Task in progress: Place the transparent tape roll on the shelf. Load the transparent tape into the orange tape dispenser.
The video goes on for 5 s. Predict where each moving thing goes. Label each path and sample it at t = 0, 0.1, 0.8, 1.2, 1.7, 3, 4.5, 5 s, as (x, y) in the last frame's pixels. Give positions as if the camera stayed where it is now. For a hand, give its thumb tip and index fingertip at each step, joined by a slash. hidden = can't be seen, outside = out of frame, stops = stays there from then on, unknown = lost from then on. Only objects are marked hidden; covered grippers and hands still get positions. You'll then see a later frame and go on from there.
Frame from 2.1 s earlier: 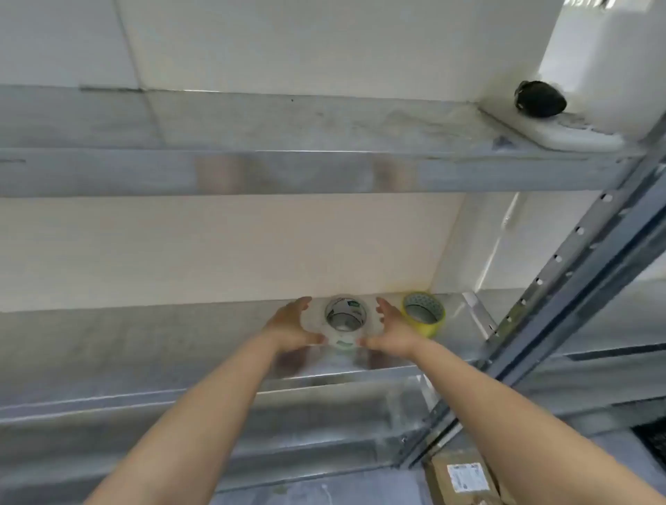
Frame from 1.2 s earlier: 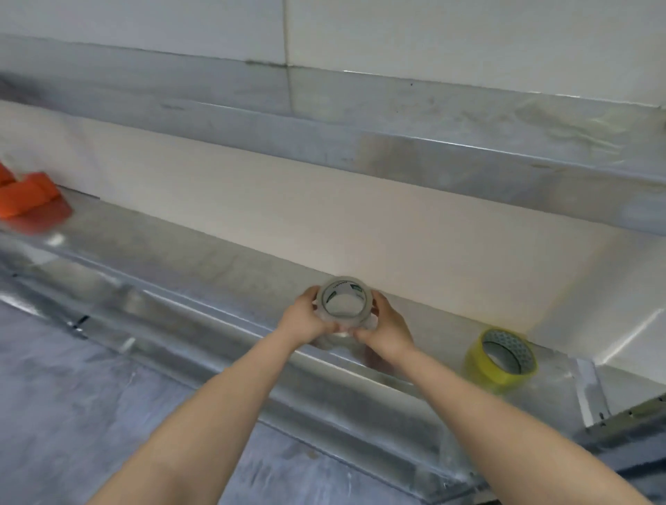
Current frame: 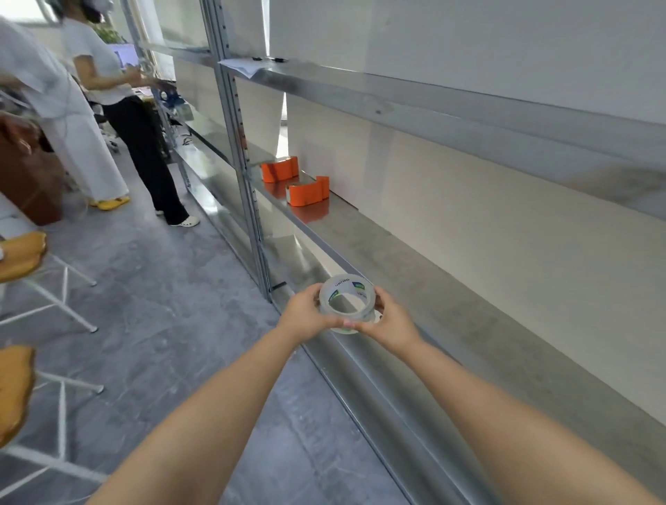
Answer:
transparent tape roll with green label: (348, 300) (338, 291) (309, 227) (304, 204) (318, 196) (310, 194) stops
orange tape dispenser: (308, 192) (308, 192) (308, 192) (308, 192) (308, 192) (310, 193) (313, 177) (310, 175)
thin transparent tape roll with dotted core: hidden hidden (296, 191) (296, 191) (296, 191) (289, 182) (271, 150) (298, 148)
left hand: (352, 326)/(337, 292) (345, 315)/(329, 284) (316, 241)/(303, 225) (307, 219)/(302, 204) (318, 211)/(322, 196) (299, 185)/(306, 170) (287, 160)/(298, 167) (289, 163)/(291, 163)
right hand: (341, 325)/(357, 292) (333, 313)/(348, 282) (306, 246)/(317, 226) (300, 219)/(316, 207) (309, 205)/(333, 202) (291, 193)/(314, 181) (282, 172)/(288, 172) (320, 175)/(327, 175)

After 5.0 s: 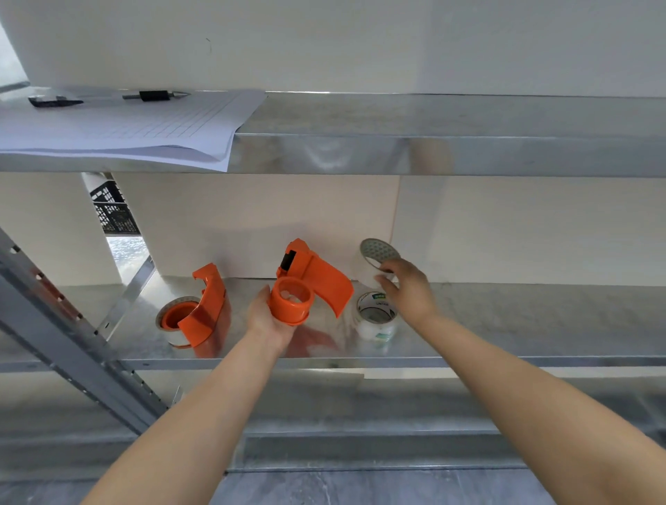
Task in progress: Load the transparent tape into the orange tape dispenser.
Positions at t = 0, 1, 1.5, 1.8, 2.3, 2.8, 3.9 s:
transparent tape roll with green label: (376, 315) (376, 315) (375, 301) (367, 251) (322, 288) (331, 280) (334, 315)
orange tape dispenser: (309, 282) (353, 270) (316, 260) (318, 283) (348, 284) (346, 255) (353, 308)
thin transparent tape roll with dotted core: (379, 261) (438, 312) stops
left hand: (268, 286)/(284, 285) (317, 272)/(334, 274) (277, 264)/(291, 268) (290, 257)/(307, 265) (305, 252)/(331, 271) (349, 300)/(333, 282) (356, 329)/(338, 316)
right hand: (378, 276)/(382, 269) (415, 328)/(416, 300) (378, 305)/(379, 296) (369, 271)/(370, 261) (354, 311)/(349, 302) (354, 254)/(339, 272) (381, 236)/(377, 239)

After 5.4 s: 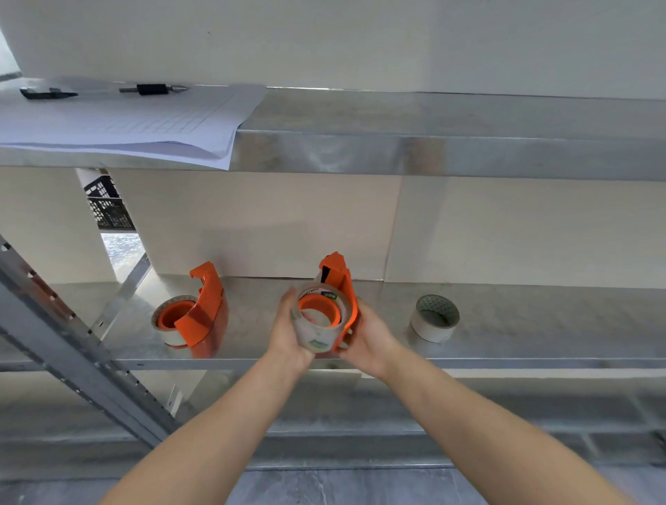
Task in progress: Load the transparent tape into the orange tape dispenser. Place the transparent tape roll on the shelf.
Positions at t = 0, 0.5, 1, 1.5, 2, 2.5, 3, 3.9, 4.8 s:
thin transparent tape roll with dotted core: (435, 318) (435, 318) (435, 318) (435, 318) (441, 314) (500, 318) outside outside outside
left hand: (296, 286)/(327, 292) (294, 291)/(308, 307) (299, 306)/(311, 314) (351, 257)/(328, 248) (434, 334)/(402, 295) (494, 341)/(484, 311) outside outside outside
right hand: (345, 296)/(329, 305) (348, 294)/(336, 296) (348, 298)/(335, 302) (383, 277)/(405, 270) (436, 341)/(457, 314) (484, 335)/(513, 323) outside outside outside

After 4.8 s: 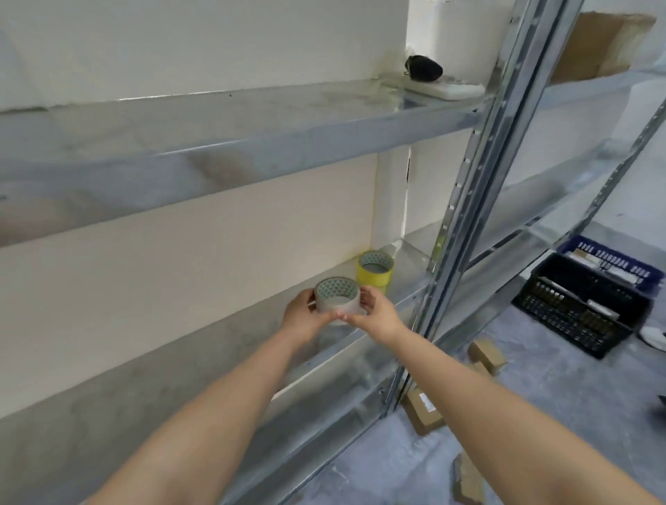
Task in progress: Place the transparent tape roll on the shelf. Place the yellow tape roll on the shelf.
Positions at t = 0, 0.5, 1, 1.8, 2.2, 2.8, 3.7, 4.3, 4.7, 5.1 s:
yellow tape roll: (375, 269) (375, 269) (375, 269) (368, 254) (317, 256) (223, 343) outside hidden hidden hidden
left hand: (344, 313)/(327, 294) (347, 308)/(316, 289) (350, 288)/(308, 258) (381, 260)/(350, 250) (335, 260)/(295, 255) (236, 349)/(180, 359) outside unknown
right hand: (339, 317)/(358, 290) (343, 310)/(342, 289) (355, 272)/(358, 249) (373, 264)/(377, 248) (321, 273)/(324, 248) (231, 361)/(222, 325) outside unknown

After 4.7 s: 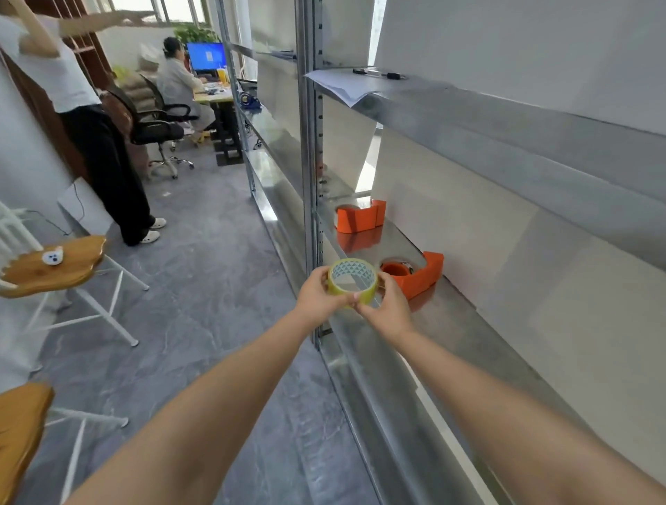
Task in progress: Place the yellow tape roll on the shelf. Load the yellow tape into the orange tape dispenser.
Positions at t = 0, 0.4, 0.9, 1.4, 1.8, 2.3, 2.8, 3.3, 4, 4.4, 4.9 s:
yellow tape roll: (352, 281) (323, 237) (321, 207) (332, 210) (312, 182) (312, 182) (312, 182) (312, 182) (312, 182) (318, 182) (304, 130)
orange tape dispenser: (360, 217) (360, 217) (360, 217) (360, 217) (365, 212) (369, 217) (378, 195) (366, 209) (368, 208) (372, 210) (372, 198)
thin transparent tape roll with dotted core: hidden (344, 214) (344, 214) (344, 214) (345, 207) (341, 207) (337, 173) (358, 165) (353, 188) (329, 168) (329, 168)
left hand: (360, 297)/(337, 271) (336, 262)/(327, 240) (335, 243)/(343, 223) (344, 247)/(356, 231) (346, 203)/(356, 188) (344, 204)/(345, 207) (351, 179)/(359, 187) (349, 179)/(352, 180) (345, 179)/(352, 186) (351, 182)/(358, 187) (351, 171)/(361, 177)
right hand: (346, 298)/(366, 272) (326, 261)/(348, 246) (330, 238)/(356, 233) (340, 244)/(365, 241) (341, 217)/(367, 213) (345, 210)/(346, 210) (343, 187)/(349, 183) (375, 190)/(379, 191) (383, 223)/(385, 219) (348, 230)/(349, 232) (350, 181)/(351, 176)

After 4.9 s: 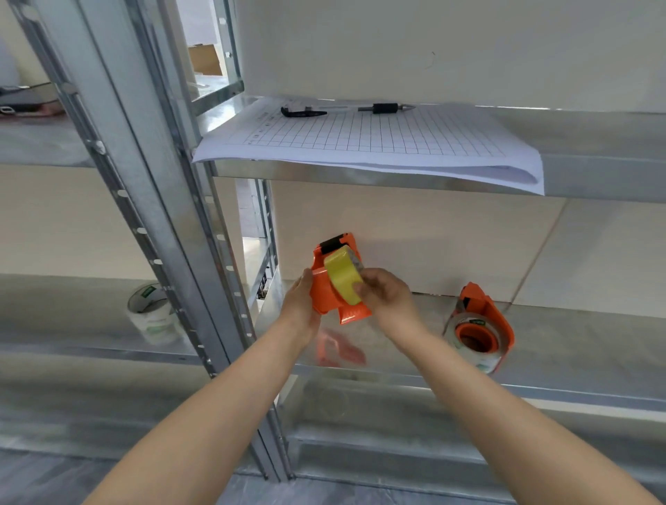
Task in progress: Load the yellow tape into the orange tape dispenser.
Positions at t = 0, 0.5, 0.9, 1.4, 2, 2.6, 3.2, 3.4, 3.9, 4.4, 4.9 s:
yellow tape roll: (346, 275) (317, 289) (323, 288) (318, 302) (314, 318) (322, 324) (330, 326) (316, 308) (326, 309) (321, 316) (325, 319)
orange tape dispenser: (333, 279) (335, 270) (347, 259) (343, 274) (344, 298) (352, 294) (367, 292) (356, 292) (344, 292) (334, 306) (336, 310)
left hand: (307, 269)/(326, 267) (340, 282)/(323, 270) (346, 304)/(334, 283) (345, 322)/(336, 297) (342, 339)/(331, 318) (344, 349)/(340, 331) (349, 349)/(345, 334) (345, 322)/(334, 305) (324, 303)/(328, 300) (305, 309)/(310, 335) (312, 319)/(310, 338)
right hand: (355, 286)/(352, 278) (353, 306)/(342, 305) (353, 253)/(337, 271) (340, 273)/(340, 278) (358, 249)/(351, 252) (376, 241)/(373, 245) (377, 288)/(374, 292) (378, 285)/(372, 291) (358, 298)/(341, 306) (346, 302)/(335, 311) (346, 310)/(339, 312)

